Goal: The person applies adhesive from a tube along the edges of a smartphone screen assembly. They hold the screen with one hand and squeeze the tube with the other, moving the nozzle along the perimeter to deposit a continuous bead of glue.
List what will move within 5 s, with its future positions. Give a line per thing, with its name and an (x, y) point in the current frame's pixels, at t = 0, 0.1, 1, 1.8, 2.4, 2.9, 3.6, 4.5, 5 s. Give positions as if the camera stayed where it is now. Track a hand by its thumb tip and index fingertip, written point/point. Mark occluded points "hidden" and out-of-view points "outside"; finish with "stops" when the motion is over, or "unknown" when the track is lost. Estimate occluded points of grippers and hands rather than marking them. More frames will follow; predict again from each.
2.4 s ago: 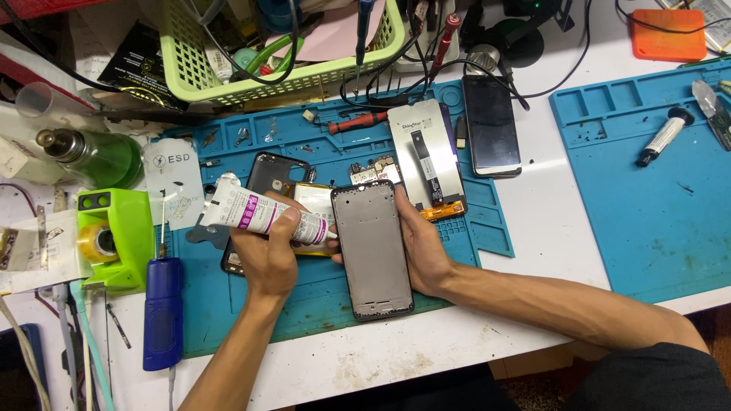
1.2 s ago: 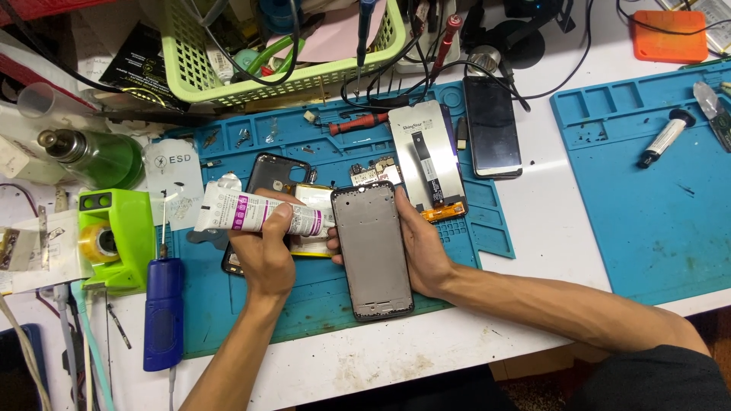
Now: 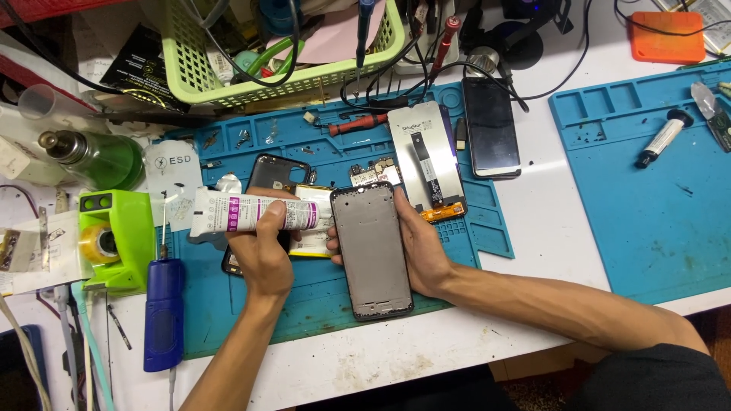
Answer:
white and purple glue tube: (257, 213) (257, 213) (252, 213) (248, 211) (221, 208) (209, 212) (266, 213) (270, 217) (272, 219)
grey smartphone screen frame: (371, 251) (371, 251) (370, 251) (371, 251) (363, 257) (344, 251) (376, 207) stops
left hand: (278, 206)/(292, 205) (275, 205)/(289, 201) (273, 203)/(288, 197) (266, 198)/(280, 192) (198, 189)/(243, 197) (184, 197)/(232, 209) (276, 203)/(296, 205) (288, 206)/(303, 206) (288, 209)/(304, 210)
right hand: (392, 189)/(333, 201) (392, 188)/(333, 201) (392, 187)/(332, 202) (393, 190)/(334, 202) (356, 238)/(341, 218) (353, 289)/(330, 274) (414, 186)/(344, 207) stops

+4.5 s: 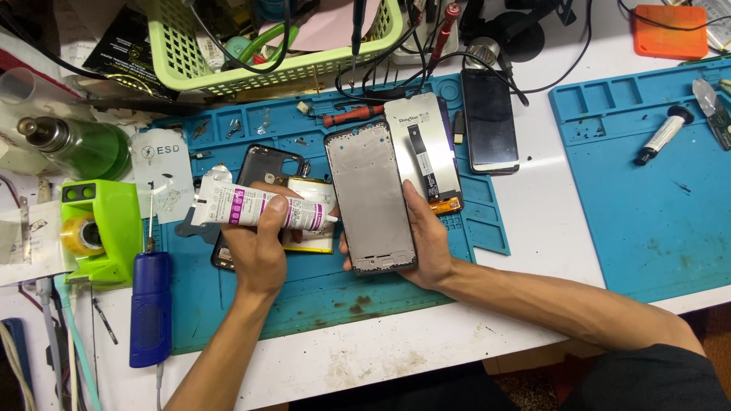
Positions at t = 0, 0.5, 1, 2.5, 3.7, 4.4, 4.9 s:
left hand: (280, 198)/(295, 199) (279, 201)/(296, 203) (275, 198)/(295, 198) (270, 201)/(289, 198) (265, 199)/(281, 191) stops

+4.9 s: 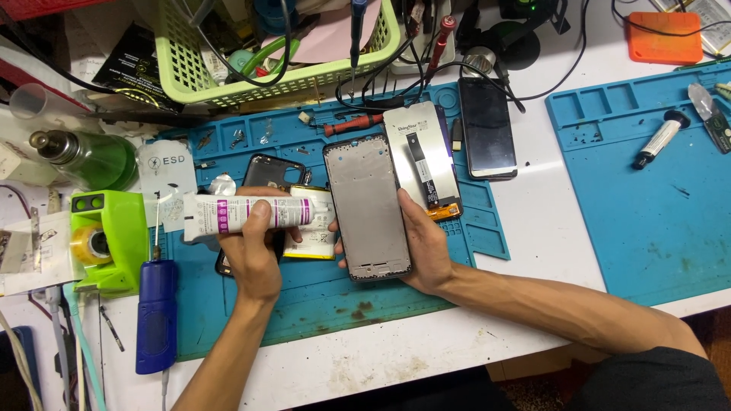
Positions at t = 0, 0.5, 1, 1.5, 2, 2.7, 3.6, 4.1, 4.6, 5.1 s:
white and purple glue tube: (250, 213) (277, 229) (281, 230) (283, 232) (284, 233) (279, 228) (275, 227) (273, 227) stops
left hand: (262, 208)/(281, 199) (302, 226)/(312, 231) (308, 224)/(315, 232) (309, 228)/(318, 235) (310, 228)/(319, 235) (304, 226)/(314, 231) (301, 222)/(312, 226) (297, 226)/(310, 228) (295, 224)/(308, 222) (293, 226)/(305, 222)

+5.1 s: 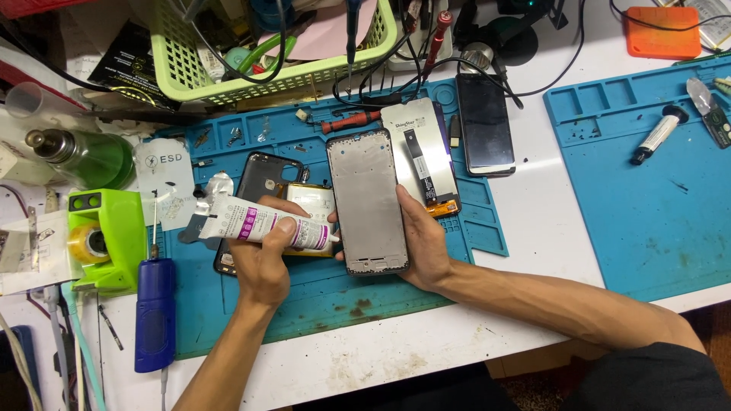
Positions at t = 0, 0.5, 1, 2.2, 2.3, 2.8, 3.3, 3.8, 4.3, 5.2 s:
white and purple glue tube: (267, 225) (265, 222) (266, 221) (293, 236) (294, 237) (295, 237) (291, 235) stops
left hand: (291, 224)/(304, 220) (287, 217)/(303, 212) (291, 219)/(306, 218) (324, 237)/(332, 240) (321, 240)/(331, 240) (323, 240)/(333, 240) (325, 238)/(332, 238) (324, 238)/(331, 238) (311, 235)/(319, 240) (314, 238)/(322, 242)

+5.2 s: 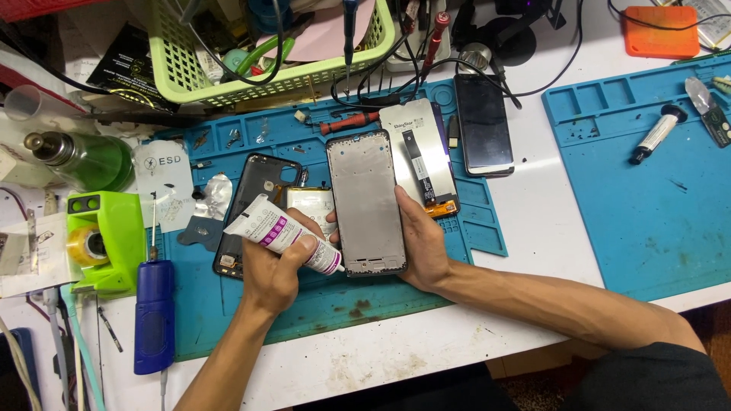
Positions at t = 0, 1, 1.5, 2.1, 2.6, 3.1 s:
white and purple glue tube: (287, 236) (285, 234) (287, 238) (235, 215) (239, 212) (264, 213)
grey smartphone screen frame: (367, 203) (366, 203) (366, 204) (362, 206) (367, 201) (434, 209)
left hand: (312, 239)/(321, 243) (311, 236)/(320, 241) (315, 242)/(323, 246) (234, 204)/(270, 205) (239, 204)/(272, 200) (261, 205)/(292, 201)
right hand: (400, 178)/(339, 191) (403, 179)/(342, 190) (401, 180)/(342, 188) (397, 192)/(333, 207) (391, 217)/(345, 200) (386, 251)/(390, 190)

